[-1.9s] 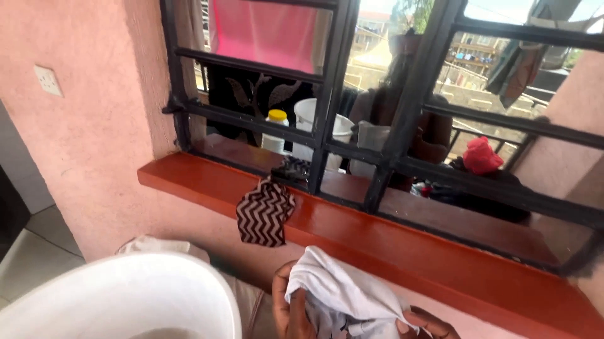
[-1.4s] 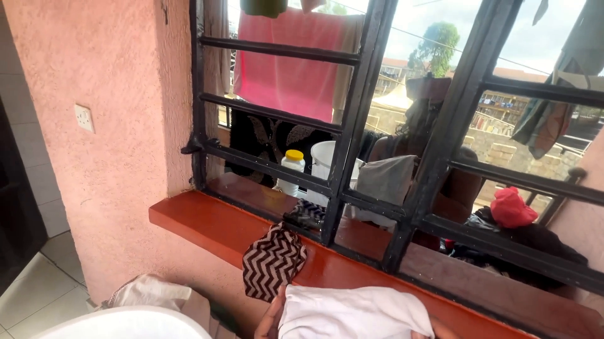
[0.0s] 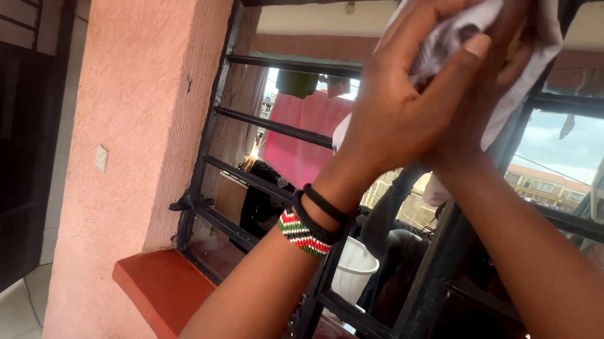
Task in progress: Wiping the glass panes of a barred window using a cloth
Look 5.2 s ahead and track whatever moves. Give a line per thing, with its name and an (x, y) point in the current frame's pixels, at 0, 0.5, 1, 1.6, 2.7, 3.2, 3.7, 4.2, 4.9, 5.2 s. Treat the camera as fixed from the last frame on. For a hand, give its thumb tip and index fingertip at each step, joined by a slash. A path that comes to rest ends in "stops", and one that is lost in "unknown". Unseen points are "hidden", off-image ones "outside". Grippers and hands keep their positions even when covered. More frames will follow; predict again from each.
white cloth with dark marks: (472, 57) (421, 0) outside outside outside outside outside outside outside outside
left hand: (472, 46)/(473, 16) (334, 26)/(331, 2) (301, 64)/(296, 44) (304, 70)/(298, 47) (276, 70)/(272, 49) (263, 68)/(264, 51) (259, 71)/(271, 53) (199, 102)/(198, 73) (264, 60)/(260, 46) (259, 65)/(259, 48)

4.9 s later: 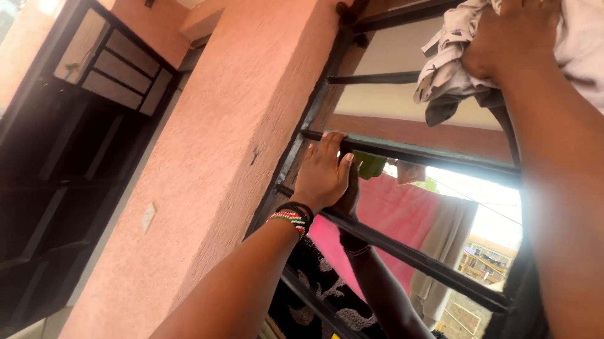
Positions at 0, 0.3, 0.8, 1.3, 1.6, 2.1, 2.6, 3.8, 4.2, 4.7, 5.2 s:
white cloth with dark marks: (505, 52) (452, 76) (570, 53) (571, 117) (541, 218) outside hidden outside outside outside outside
left hand: (348, 155)/(343, 137) (338, 159)/(341, 138) (318, 172)/(344, 136) (325, 171)/(345, 135) (337, 202)/(329, 160) (500, 303)/(512, 259) unknown
right hand: (472, 54)/(486, 15) (425, 81)/(414, 54) (553, 45)/(554, 28) (544, 95)/(545, 75) (550, 202)/(531, 174) outside unknown

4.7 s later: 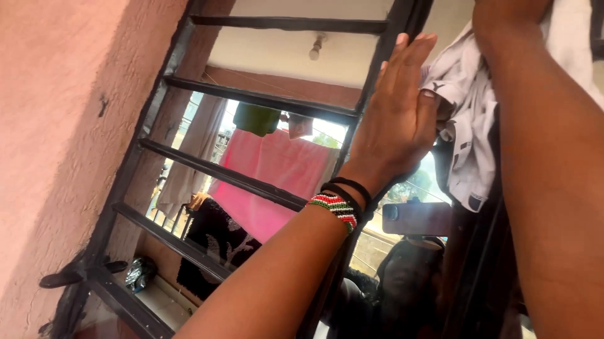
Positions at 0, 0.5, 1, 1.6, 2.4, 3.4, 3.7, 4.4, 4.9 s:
white cloth with dark marks: (476, 146) (465, 151) (476, 204) (456, 175) hidden (505, 151) (504, 113) (473, 238) (472, 105)
left hand: (423, 96)/(434, 40) (396, 99)/(409, 39) (395, 111)/(426, 56) (398, 112)/(420, 62) (402, 121)/(423, 49) (403, 114)/(441, 56) (425, 108)/(455, 68) (420, 109)/(455, 85) (411, 71)/(416, 43)

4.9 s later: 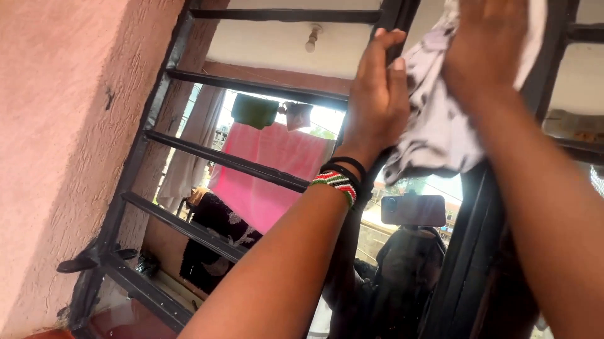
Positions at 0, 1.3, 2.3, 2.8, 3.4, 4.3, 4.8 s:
white cloth with dark marks: (458, 94) (420, 228) (388, 307) outside outside outside outside
left hand: (398, 64)/(403, 38) (402, 121)/(412, 98) (391, 150)/(374, 164) (378, 184)/(372, 183) (347, 222)/(366, 201) outside/(356, 337) outside
right hand: (445, 57)/(456, 21) (428, 193)/(430, 157) (390, 274)/(370, 228) outside outside outside outside

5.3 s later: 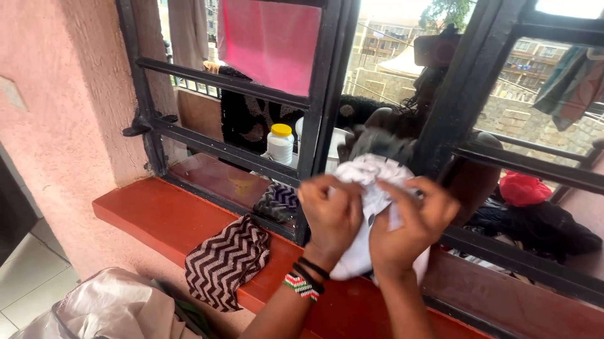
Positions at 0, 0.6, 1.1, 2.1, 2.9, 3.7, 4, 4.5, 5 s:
white cloth with dark marks: (373, 212) (361, 203) (405, 15) (354, 209) (362, 208) (418, 41) (372, 156) (351, 229) (355, 206)
left hand: (351, 183)/(347, 192) (354, 160)/(367, 156) outside (367, 203)/(371, 164) (368, 173)/(381, 176) outside (362, 116)/(391, 99) (340, 201)/(364, 192) (354, 212)/(368, 184)
right hand: (399, 204)/(381, 180) (377, 163)/(370, 149) outside (376, 203)/(377, 163) (406, 190)/(386, 181) outside (406, 121)/(403, 98) (381, 229)/(373, 199) (369, 230)/(366, 197)

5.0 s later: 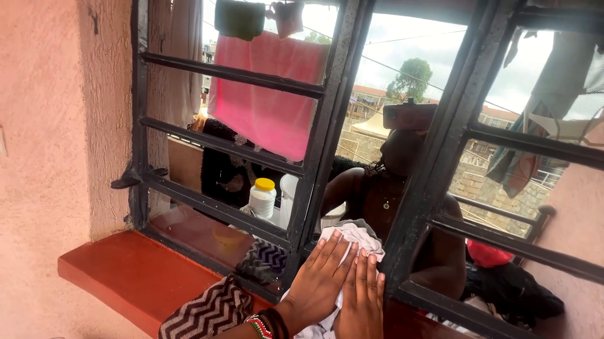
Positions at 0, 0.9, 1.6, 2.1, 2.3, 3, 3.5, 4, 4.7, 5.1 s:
white cloth with dark marks: (344, 268) (390, 100) (348, 210) (330, 282) (336, 292) (384, 195) (378, 180) (330, 276) (351, 263) (379, 201)
left hand: (343, 274)/(356, 247) (399, 13)/outside (345, 185)/(356, 155) (340, 283)/(346, 253) (354, 294)/(366, 268) (388, 138)/(407, 106) (383, 125)/(396, 94) (328, 262)/(338, 235) (354, 190)/(353, 193) (383, 118)/(399, 141)
right hand: (357, 293)/(355, 260) outside (351, 189)/(354, 157) (353, 285)/(347, 257) (372, 302)/(366, 274) (406, 135)/(412, 102) (393, 124)/(401, 90) (352, 265)/(342, 234) (394, 256)/(417, 239) (345, 228)/(399, 177)

